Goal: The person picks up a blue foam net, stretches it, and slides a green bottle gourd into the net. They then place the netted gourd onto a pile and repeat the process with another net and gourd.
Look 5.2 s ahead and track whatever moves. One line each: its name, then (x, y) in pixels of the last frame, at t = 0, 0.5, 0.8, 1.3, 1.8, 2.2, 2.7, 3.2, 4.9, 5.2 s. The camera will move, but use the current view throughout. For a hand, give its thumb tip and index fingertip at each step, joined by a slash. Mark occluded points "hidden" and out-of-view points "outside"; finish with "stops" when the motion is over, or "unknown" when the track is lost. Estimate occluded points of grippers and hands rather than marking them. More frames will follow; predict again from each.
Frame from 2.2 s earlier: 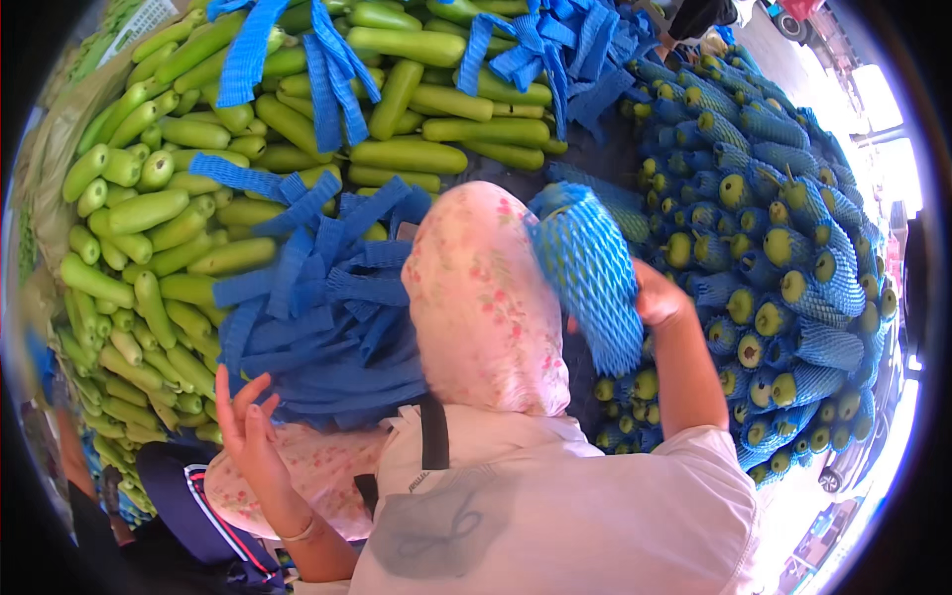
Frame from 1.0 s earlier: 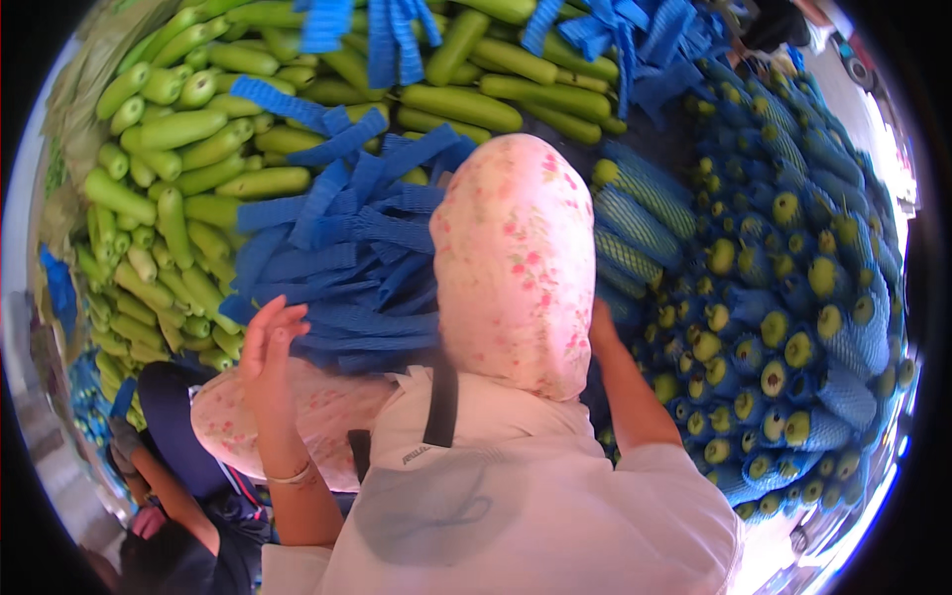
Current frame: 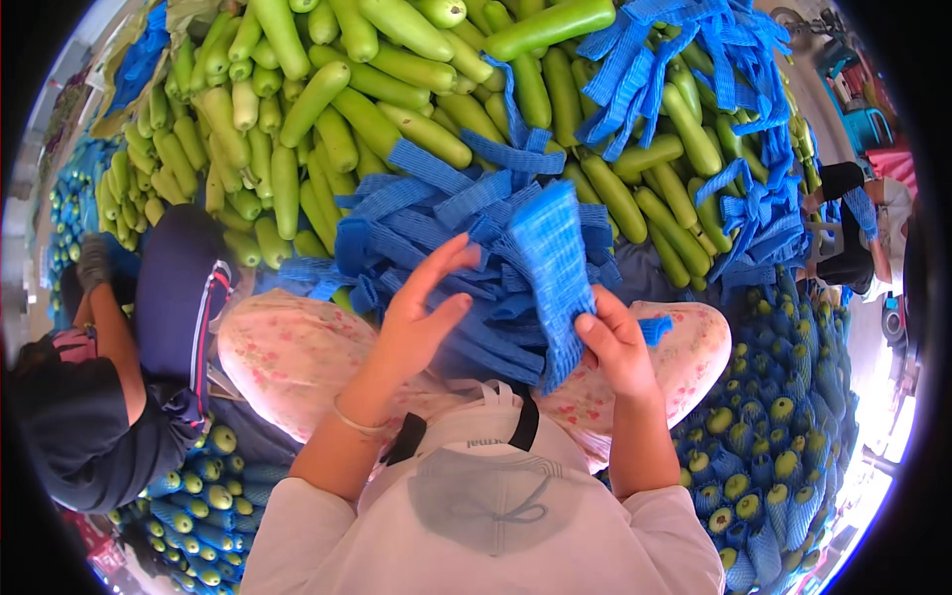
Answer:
blue foam net: (553, 280) (497, 325) (498, 279) (461, 297) (529, 289) (501, 272) (449, 241) (438, 250) (411, 343) (422, 333)
green bottle gourd: (550, 27) (550, 27) (550, 27) (550, 27) (550, 27) (550, 27) (550, 27) (550, 27) (468, 273) (464, 270)
left hand: (452, 279)/(465, 254) (452, 285)/(466, 284) (501, 313)/(502, 316) (499, 366)/(519, 343) (469, 285)/(480, 259) (480, 290)/(492, 261) (468, 258)/(469, 236) (440, 213)/(453, 190) (452, 321)/(439, 275) (457, 304)/(448, 278)
right hand: (583, 313)/(565, 317) (543, 322)/(547, 313) (496, 353)/(522, 255) (488, 321)/(493, 309) (485, 332)/(487, 323) (467, 330)/(468, 326) (437, 331)/(436, 332) (456, 334)/(452, 338) (494, 288)/(462, 301) (472, 282)/(473, 292)

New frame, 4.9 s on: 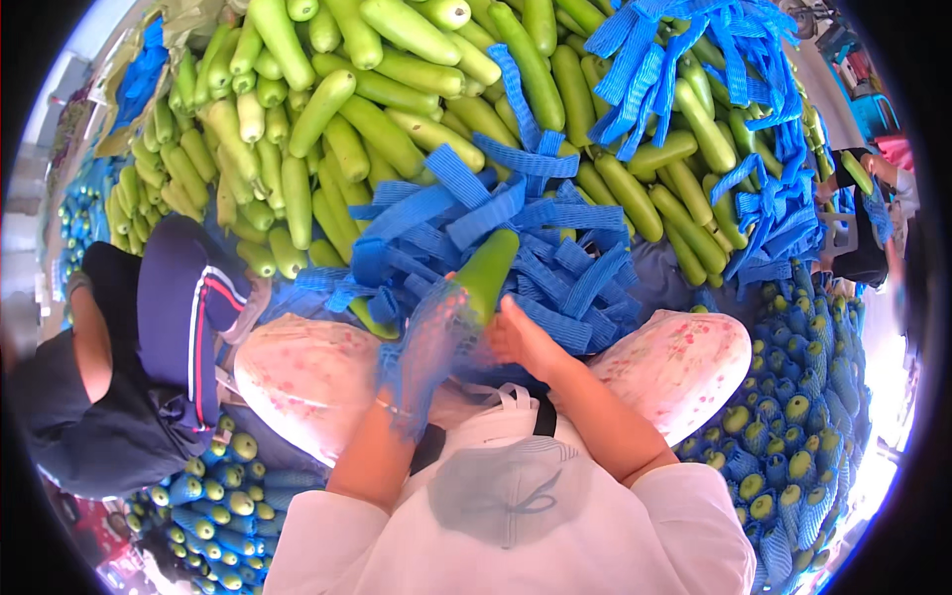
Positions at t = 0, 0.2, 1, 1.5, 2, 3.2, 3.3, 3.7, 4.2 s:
blue foam net: (427, 354) (437, 342) (476, 273) (479, 258) (549, 300) (640, 393) (647, 392) hidden hidden
green bottle gourd: (480, 283) (476, 277) (485, 262) (478, 258) (549, 290) (647, 391) (653, 390) hidden hidden
left hand: (467, 331)/(451, 284) (470, 311)/(461, 285) (468, 277)/(472, 265) (449, 238)/(465, 242) (505, 317)/(521, 298) (408, 270)/(401, 221) (411, 269)/(406, 224) (494, 298)/(503, 255) (545, 341)/(543, 317)
right hand: (507, 297)/(475, 310) (485, 291)/(487, 301) (501, 214)/(504, 222) (503, 212)/(513, 212) (572, 296)/(538, 280) (634, 424)/(657, 394) (650, 411)/(674, 388) (601, 337)/(619, 305) (565, 281)/(559, 272)

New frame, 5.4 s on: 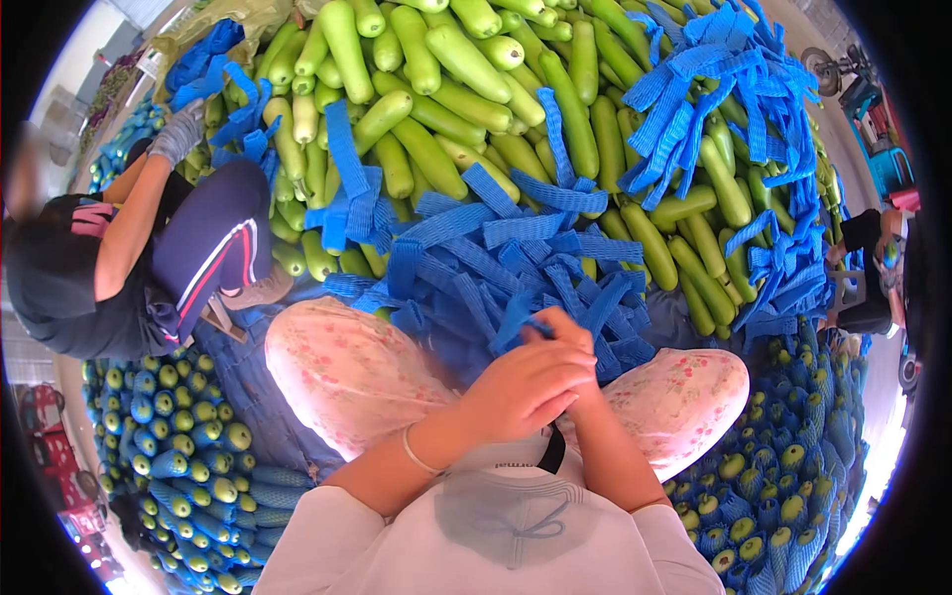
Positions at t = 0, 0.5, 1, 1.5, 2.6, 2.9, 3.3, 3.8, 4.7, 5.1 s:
blue foam net: (513, 320) (537, 284) (524, 297) (491, 291) (487, 289) (494, 286) (497, 293) (502, 297) (484, 340) (465, 359)
green bottle gourd: (571, 116) (571, 116) (571, 116) (571, 116) (571, 116) (571, 116) (571, 116) (569, 114) (554, 219) (526, 264)
left hand: (567, 390)/(584, 368) (491, 296)/(501, 265) (517, 312)/(526, 290) (504, 276)/(507, 252) (511, 225)/(532, 228) (528, 228)/(544, 232) (529, 238)/(546, 239) (533, 243)/(546, 240) (547, 300)/(522, 249) (506, 299)/(506, 281)
right hand: (535, 330)/(537, 322) (518, 359)/(522, 351) (499, 361)/(497, 360) (478, 369)/(477, 368) (579, 184)/(598, 158) (579, 182)/(597, 153) (582, 163)/(600, 136) (589, 175)/(603, 155) (555, 248)/(541, 256) (520, 300)/(523, 300)

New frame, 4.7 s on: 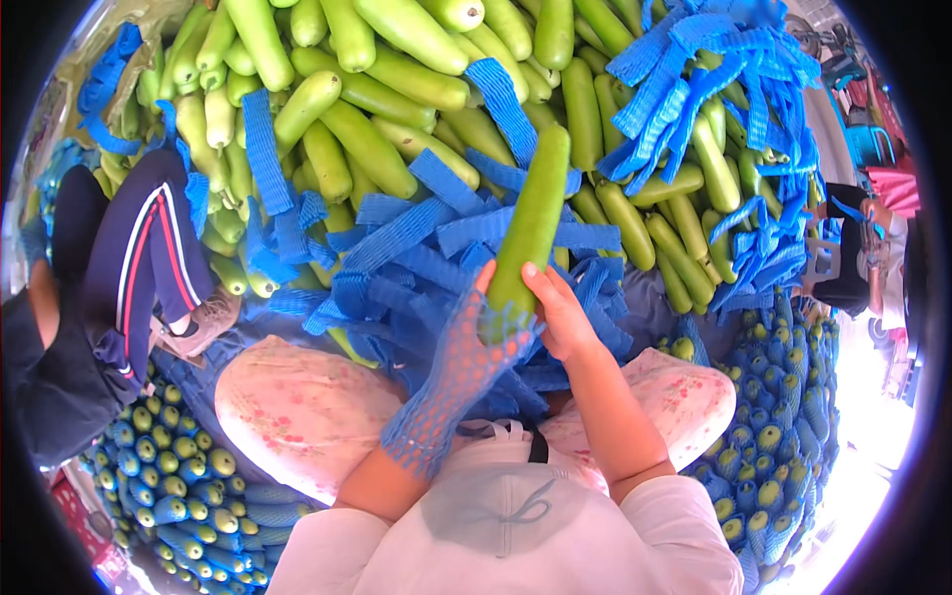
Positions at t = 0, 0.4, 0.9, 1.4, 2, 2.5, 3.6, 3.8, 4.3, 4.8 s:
blue foam net: (457, 379) (437, 389) (483, 388) (537, 396) (650, 409) (688, 426) hidden hidden hidden hidden
green bottle gourd: (531, 231) (496, 276) (506, 361) (549, 385) (651, 404) (687, 423) hidden hidden hidden hidden
blue foam net: hidden hidden hidden hidden hidden hidden (528, 390) (515, 390) (517, 372) (520, 332)
left hand: (526, 330)/(491, 263) (476, 321)/(473, 291) (490, 416)/(484, 373) (499, 510)/(499, 448) (474, 420)/(451, 314) (430, 369)/(416, 300) (521, 412)/(519, 399) (518, 408)/(517, 408) (449, 402)/(448, 403) (504, 376)/(509, 347)
right hand: (532, 264)/(513, 264) (493, 327)/(496, 321) (523, 298)/(527, 290) (591, 364)/(539, 336) (638, 436)/(666, 414) (691, 415)/(715, 406) (536, 418)/(541, 380) (517, 430)/(535, 359) (568, 372)/(565, 346) (530, 354)/(537, 345)

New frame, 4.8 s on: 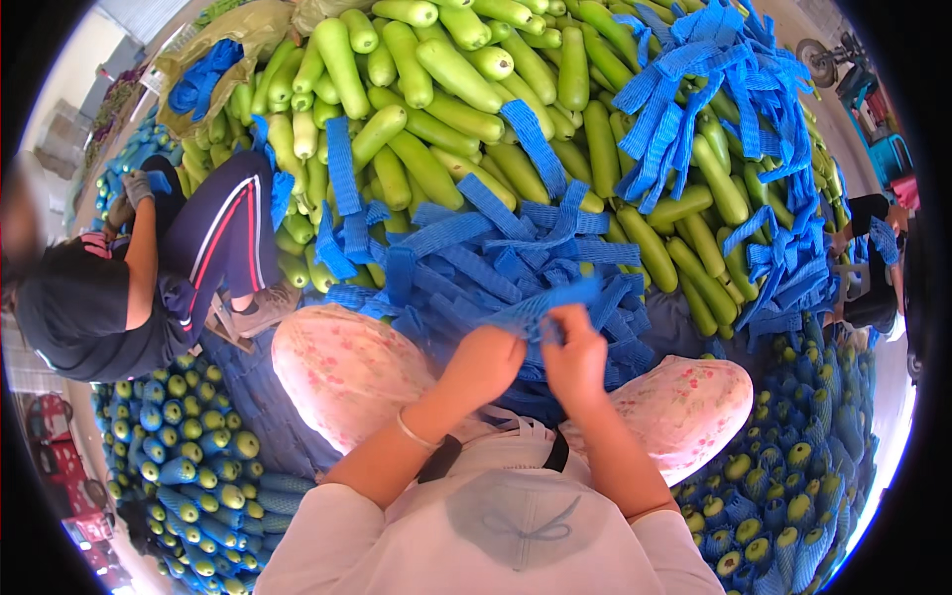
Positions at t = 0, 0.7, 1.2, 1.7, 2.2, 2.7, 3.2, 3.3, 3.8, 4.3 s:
blue foam net: (538, 308) (501, 301) (502, 302) (509, 321) (515, 340) (523, 353) (435, 395) (436, 391) (449, 362) (470, 318)
green bottle gourd: (647, 248) (647, 248) (647, 248) (647, 248) (639, 248) (639, 261) (475, 326) (479, 320) (482, 314) (481, 308)
left hand: (523, 347)/(530, 324) (514, 311)/(519, 288) (513, 273)/(535, 246) (531, 275)/(536, 255) (545, 304)/(550, 290) (560, 308)/(562, 280) (482, 379)/(473, 345) (484, 369)/(477, 340) (481, 320)/(489, 312) (463, 326)/(470, 316)
right hand: (547, 327)/(552, 318) (503, 367)/(501, 361) (489, 392)/(482, 389) (636, 266)/(647, 251) (641, 269)/(656, 240) (661, 261)/(646, 240) (490, 346)/(503, 306) (476, 360)/(485, 320) (497, 304)/(497, 307) (499, 263)/(501, 269)

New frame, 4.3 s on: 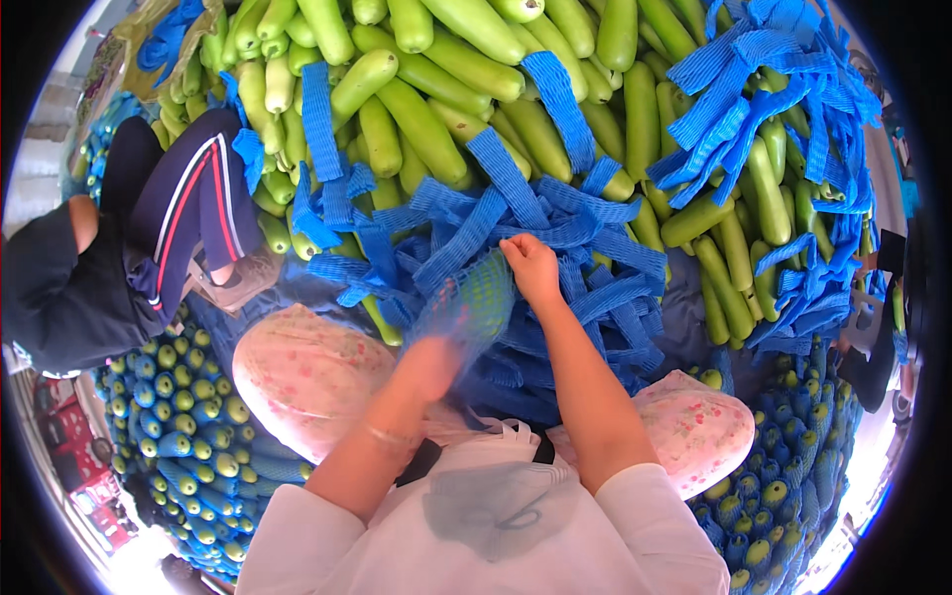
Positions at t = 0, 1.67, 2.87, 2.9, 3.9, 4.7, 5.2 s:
blue foam net: (466, 312) (669, 499) hidden hidden hidden hidden hidden
green bottle gourd: (479, 302) (679, 491) hidden hidden hidden hidden hidden
blue foam net: hidden hidden (510, 343) (510, 344) (527, 390) (433, 361) (512, 308)
left hand: (456, 329)/(466, 313) (461, 357)/(467, 301) (492, 352)/(504, 327) (490, 352)/(501, 329) (525, 413)/(522, 383) (514, 397)/(522, 380) (484, 323)/(501, 297)
right hand: (504, 245)/(506, 251) (679, 546)/(667, 472) (625, 430)/(633, 420) (598, 411)/(602, 396) (530, 403)/(541, 402) (522, 358)/(531, 346) (500, 383)/(507, 376)

